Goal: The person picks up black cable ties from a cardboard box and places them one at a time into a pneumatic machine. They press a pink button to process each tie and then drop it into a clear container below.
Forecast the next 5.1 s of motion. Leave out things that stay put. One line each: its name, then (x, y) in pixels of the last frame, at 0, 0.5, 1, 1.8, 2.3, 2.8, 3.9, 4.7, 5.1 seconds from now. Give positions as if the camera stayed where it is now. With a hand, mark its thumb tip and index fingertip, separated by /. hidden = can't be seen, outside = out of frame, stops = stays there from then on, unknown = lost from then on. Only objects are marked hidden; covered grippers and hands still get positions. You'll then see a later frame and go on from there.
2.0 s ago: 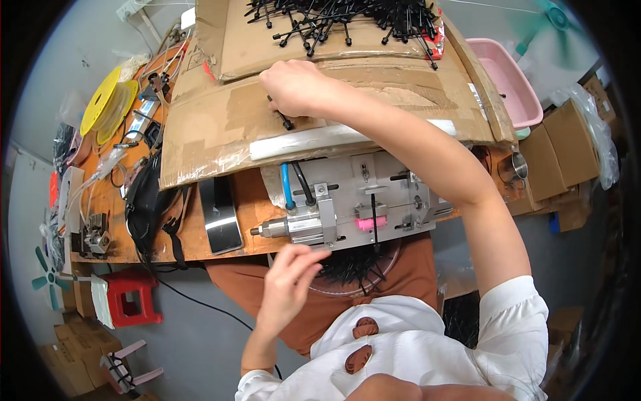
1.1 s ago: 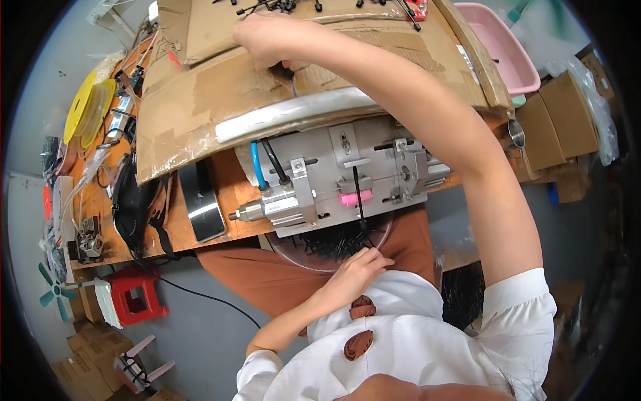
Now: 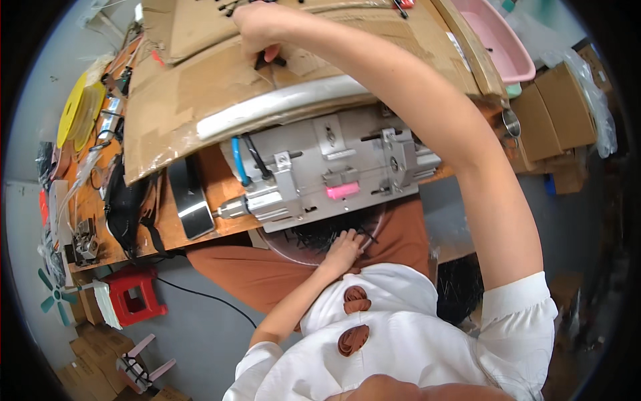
black cable tie: (274, 60) (376, 33) hidden hidden hidden hidden hidden hidden hidden
bunch of black cable ties: hidden hidden outside outside (257, 3) (297, 41) (318, 44) stops
black cable tie: hidden hidden hidden hidden hidden hidden hidden (232, 40) (244, 9)
left hand: (360, 258)/(363, 242) (334, 222)/(333, 210) (371, 251)/(375, 234) (374, 256)/(377, 230) (374, 257)/(379, 232) (370, 259)/(376, 235) (248, 62)/(252, 49) (210, 55)/(220, 34) (218, 36)/(221, 29)
right hand: (256, 57)/(263, 49) (367, 15)/(373, 17) (290, 71)/(284, 71) outside (283, 1)/(249, 2) (332, 41)/(278, 20) (362, 20)/(352, 15) (479, 19)/(477, 11) (371, 18)/(358, 13)

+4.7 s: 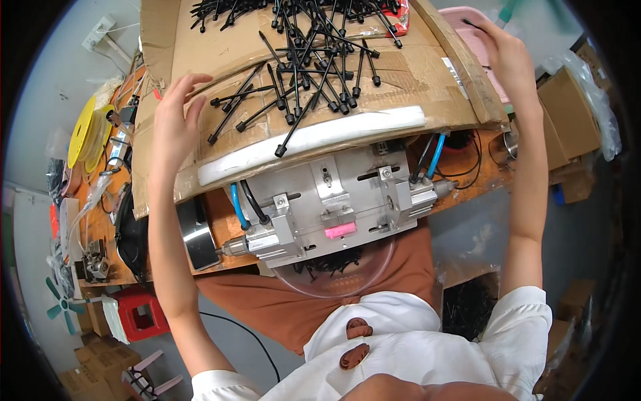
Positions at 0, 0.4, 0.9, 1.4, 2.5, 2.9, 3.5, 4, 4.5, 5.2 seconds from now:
black cable tie: (228, 76) (239, 43) (225, 179) (339, 208) hidden hidden hidden hidden hidden hidden
black cable tie: hidden hidden (397, 39) (487, 73) (344, 224) hidden hidden hidden hidden hidden
black cable tie: (297, 122) (297, 122) (297, 122) (297, 122) (290, 149) (340, 212) (350, 225) hidden hidden hidden
black cable tie: hidden hidden hidden hidden hidden hidden (371, 217) (345, 225) hidden hidden
black cable tie: hidden hidden hidden hidden hidden hidden hidden (255, 101) (339, 212) (343, 227)
left hand: (208, 92)/(216, 70) (214, 72)/(217, 65) (264, 220)/(235, 182) (352, 258)/(345, 225) (272, 205)/(286, 173) (344, 264)/(342, 227) (310, 196)/(315, 152) (269, 162)/(268, 131) (342, 266)/(343, 227) (219, 148)/(223, 139)
right hand: (479, 36)/(476, 27) (367, 46)/(352, 42) outside (505, 97)/(492, 74) (370, 246)/(351, 218) (356, 55)/(355, 52) (380, 256)/(374, 240) (369, 234)/(362, 203) (419, 34)/(408, 36) (381, 250)/(377, 218)

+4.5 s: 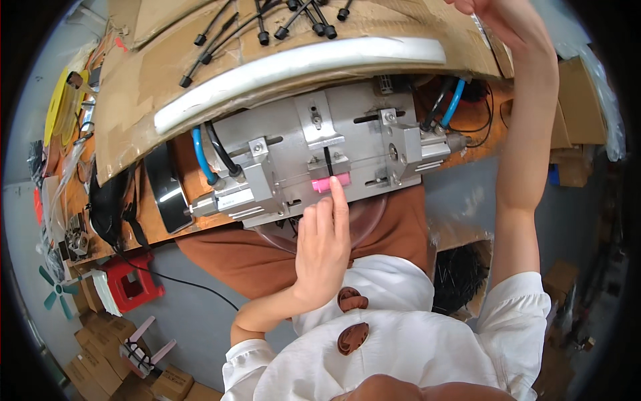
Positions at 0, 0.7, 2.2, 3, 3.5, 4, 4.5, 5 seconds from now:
black cable tie: (329, 163) (334, 181) hidden hidden hidden hidden hidden hidden
black cable tie: (206, 51) (202, 55) (336, 190) hidden hidden hidden hidden hidden
black cable tie: (235, 32) (235, 32) (236, 29) (332, 164) (341, 193) hidden hidden hidden
black cable tie: hidden hidden (392, 16) (407, 13) (354, 178) (332, 181) hidden hidden
black cable tie: hidden hidden (242, 24) (242, 24) (242, 24) (250, 119) (331, 163) hidden
left hand: (331, 226)/(333, 180) (182, 92)/(187, 82) (212, 56)/(219, 44) (338, 225)/(338, 184) (254, 75)/(253, 39) (272, 188)/(261, 139) (334, 224)/(335, 179) (199, 51)/(210, 31)
right hand: outside (378, 209)/(377, 171) (360, 224)/(356, 192) outside (367, 224)/(361, 192) (372, 165)/(352, 127) (416, 25)/(405, 12) (350, 221)/(338, 191)

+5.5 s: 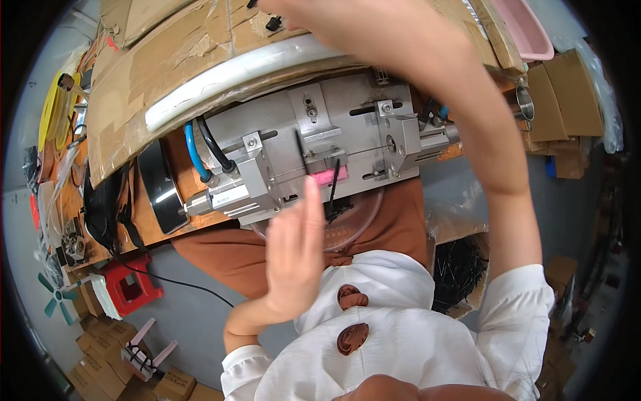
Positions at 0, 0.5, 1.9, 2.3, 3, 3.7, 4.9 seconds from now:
black cable tie: (302, 155) (322, 162) hidden hidden hidden hidden hidden
black cable tie: (273, 23) (389, 39) hidden hidden hidden hidden hidden
black cable tie: hidden hidden outside (216, 46) (294, 146) (324, 158) hidden
black cable tie: hidden hidden hidden hidden outside (461, 79) (333, 176)
left hand: (307, 225)/(310, 177) (323, 226)/(325, 177) (260, 9)/(252, 3) (201, 96)/(202, 80) (294, 215)/(297, 165) (330, 217)/(329, 174) (228, 68)/(213, 57)
right hand: (310, 20)/(303, 8) (399, 113)/(390, 89) outside outside outside (436, 153)/(442, 122) outside

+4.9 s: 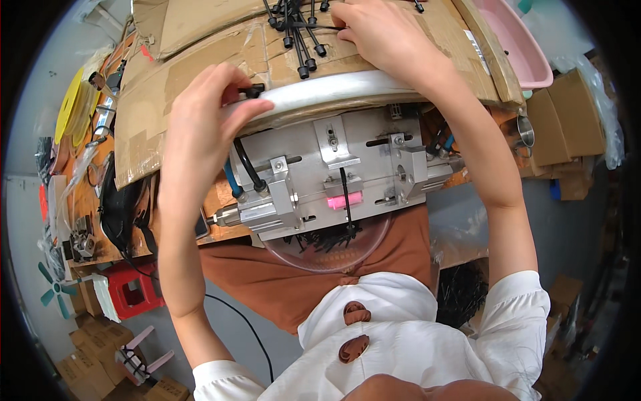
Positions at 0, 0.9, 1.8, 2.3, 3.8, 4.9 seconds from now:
black cable tie: (248, 92) (339, 184) hidden hidden hidden hidden
black cable tie: (322, 27) (480, 100) (348, 213) hidden hidden hidden
black cable tie: hidden (236, 89) (311, 175) (343, 182) hidden hidden
black cable tie: hidden hidden hidden hidden (202, 67) (342, 180)
black cable tie: hidden hidden hidden hidden (300, 57) (277, 51)
left hand: (257, 98)/(242, 86) (347, 236)/(348, 197) (323, 233)/(314, 191) (348, 233)/(347, 189) (337, 229)/(338, 190) (339, 238)/(346, 196)
right hand: (347, 22)/(346, 2) (452, 157)/(461, 135) (329, 57)/(330, 33) (427, 99)/(419, 80) (404, 196)/(409, 166) (295, 39)/(298, 34)

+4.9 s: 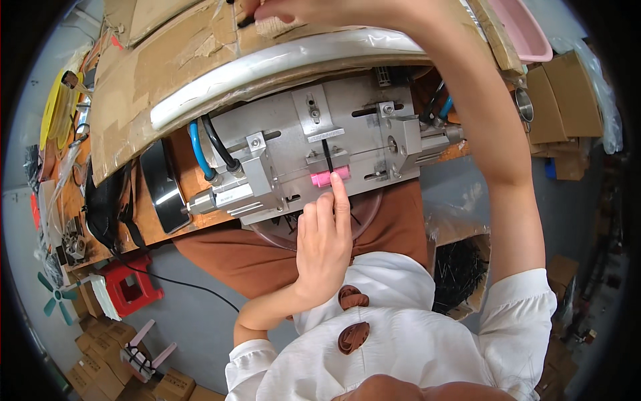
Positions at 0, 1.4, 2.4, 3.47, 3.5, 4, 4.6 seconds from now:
black cable tie: hidden hidden hidden hidden hidden (311, 164) (333, 162)
left hand: (329, 219)/(334, 174) (329, 222)/(332, 179) (235, 72)/(237, 16) outside outside (314, 229)/(317, 181) (337, 221)/(335, 177)
right hand: (269, 7)/(272, 1) outside (348, 199)/(329, 157) (340, 219)/(334, 185) (338, 220)/(332, 185) outside outside

